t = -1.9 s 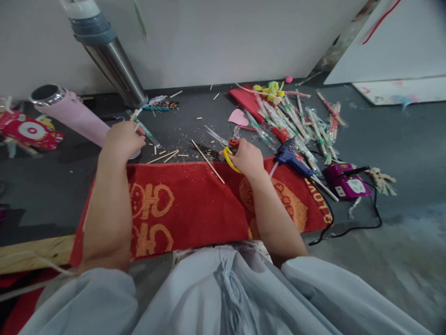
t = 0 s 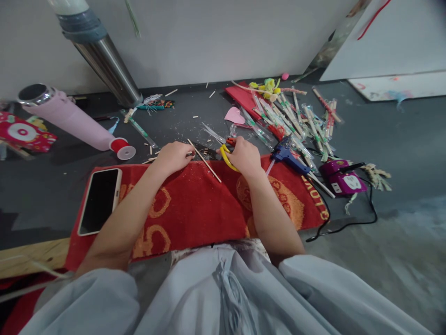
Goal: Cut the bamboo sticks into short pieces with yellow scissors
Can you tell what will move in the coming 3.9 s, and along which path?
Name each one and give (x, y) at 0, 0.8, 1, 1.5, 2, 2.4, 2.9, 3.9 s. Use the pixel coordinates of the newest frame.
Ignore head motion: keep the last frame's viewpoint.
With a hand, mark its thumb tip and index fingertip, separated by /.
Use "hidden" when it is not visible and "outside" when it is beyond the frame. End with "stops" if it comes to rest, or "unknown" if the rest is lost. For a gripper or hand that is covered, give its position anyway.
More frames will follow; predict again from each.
yellow-handled scissors: (224, 145) (224, 145) (224, 146) (224, 141) (215, 149) (234, 136) stops
long bamboo stick: (187, 155) (194, 154) (192, 149) (188, 137) (189, 132) (195, 145) (201, 148) (198, 150)
left hand: (191, 156)/(192, 156) (202, 152)/(198, 152) (195, 149)/(195, 147) (187, 142)/(192, 131) (188, 139)/(192, 136) (194, 146)/(192, 144) (202, 149)/(204, 147) (203, 149)/(203, 149)
right hand: (219, 148)/(234, 145) (218, 148)/(234, 145) (219, 148)/(234, 146) (217, 142)/(230, 144) (206, 151)/(220, 150) (222, 134)/(229, 143) stops

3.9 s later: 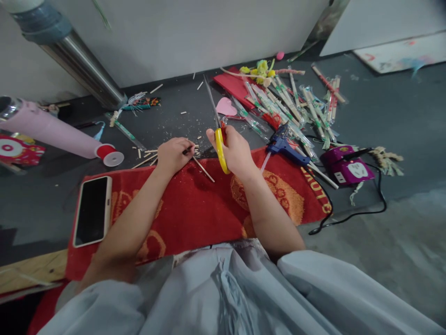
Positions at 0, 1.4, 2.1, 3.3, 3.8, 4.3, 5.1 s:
yellow-handled scissors: (220, 132) (202, 148) (203, 146) (205, 142) (205, 143) (204, 142) (201, 149)
long bamboo stick: (188, 150) (164, 142) (170, 134) (157, 130) (158, 131) (161, 132) (168, 141)
left hand: (192, 148)/(194, 148) (181, 138)/(182, 136) (177, 131)/(178, 134) unknown
right hand: (207, 129)/(217, 139) (189, 152)/(206, 143) (189, 147)/(205, 154) (194, 145)/(200, 154) (193, 147)/(199, 153) (196, 144)/(204, 151) (188, 152)/(206, 149)

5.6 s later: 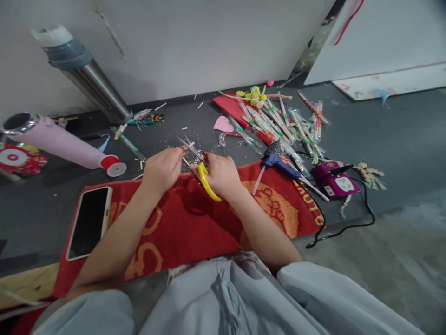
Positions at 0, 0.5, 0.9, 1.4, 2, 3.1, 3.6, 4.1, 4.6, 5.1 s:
yellow-handled scissors: (201, 164) (200, 163) (201, 163) (201, 164) (200, 164) (205, 156) (206, 155) (202, 156) stops
long bamboo stick: (172, 155) (171, 155) (172, 155) (172, 157) (171, 157) (168, 149) (167, 143) (163, 148) (162, 148) (159, 146)
left hand: (182, 154)/(184, 154) (182, 154)/(182, 155) (181, 154)/(184, 154) (182, 155)/(184, 154) (180, 155)/(185, 155) (195, 169)/(197, 166) (203, 173)/(194, 151) (218, 186)/(205, 155) (218, 185)/(211, 160) (218, 186)/(211, 166)
right hand: (190, 165)/(206, 165) (190, 165)/(206, 168) (187, 167)/(206, 163) (190, 165)/(204, 166) (189, 166)/(204, 164) (195, 157)/(201, 165) (194, 151)/(198, 161) (191, 157)/(195, 162) (189, 167)/(194, 164) (188, 166)/(190, 164)

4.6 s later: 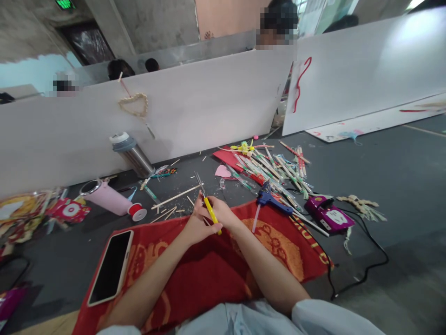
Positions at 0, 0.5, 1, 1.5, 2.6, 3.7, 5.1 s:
right hand: (196, 210)/(201, 207) (196, 208)/(198, 207) (194, 208)/(198, 209) (194, 207)/(199, 210) (202, 198)/(211, 200) (196, 208)/(208, 198) (195, 209)/(208, 201)

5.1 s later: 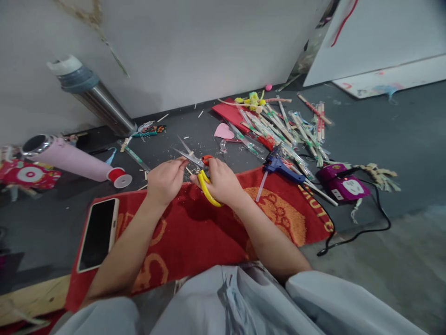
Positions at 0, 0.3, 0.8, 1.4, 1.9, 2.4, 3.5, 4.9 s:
long bamboo stick: (173, 167) (173, 167) (173, 167) (173, 163) (166, 159) (160, 164) (158, 159) (157, 156)
left hand: (184, 163)/(186, 162) (185, 164)/(188, 164) (184, 164)/(186, 162) (193, 173)/(194, 169) (213, 184)/(194, 158) (222, 189)/(209, 162) (218, 188)/(200, 156) (213, 187)/(201, 161)
right hand: (189, 177)/(205, 167) (189, 179)/(204, 166) (190, 176)/(204, 170) (194, 169)/(206, 173) (193, 166)/(199, 175) (191, 177)/(196, 173) (186, 172)/(192, 170) (190, 173)/(194, 171)

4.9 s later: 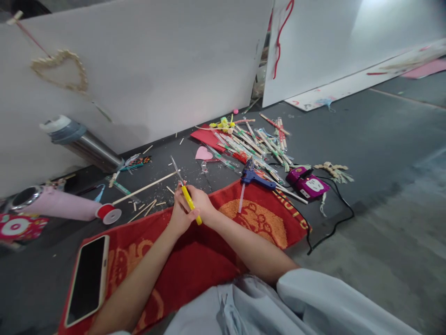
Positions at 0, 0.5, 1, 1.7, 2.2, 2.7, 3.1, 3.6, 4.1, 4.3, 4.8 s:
long bamboo stick: (144, 188) (153, 185) (151, 194) (152, 198) stops
left hand: (197, 208)/(186, 185) (202, 205)/(189, 184) (168, 203)/(171, 204) (158, 195)/(160, 196) stops
right hand: (176, 198)/(180, 196) (176, 192)/(178, 195) (173, 199)/(182, 205) stops

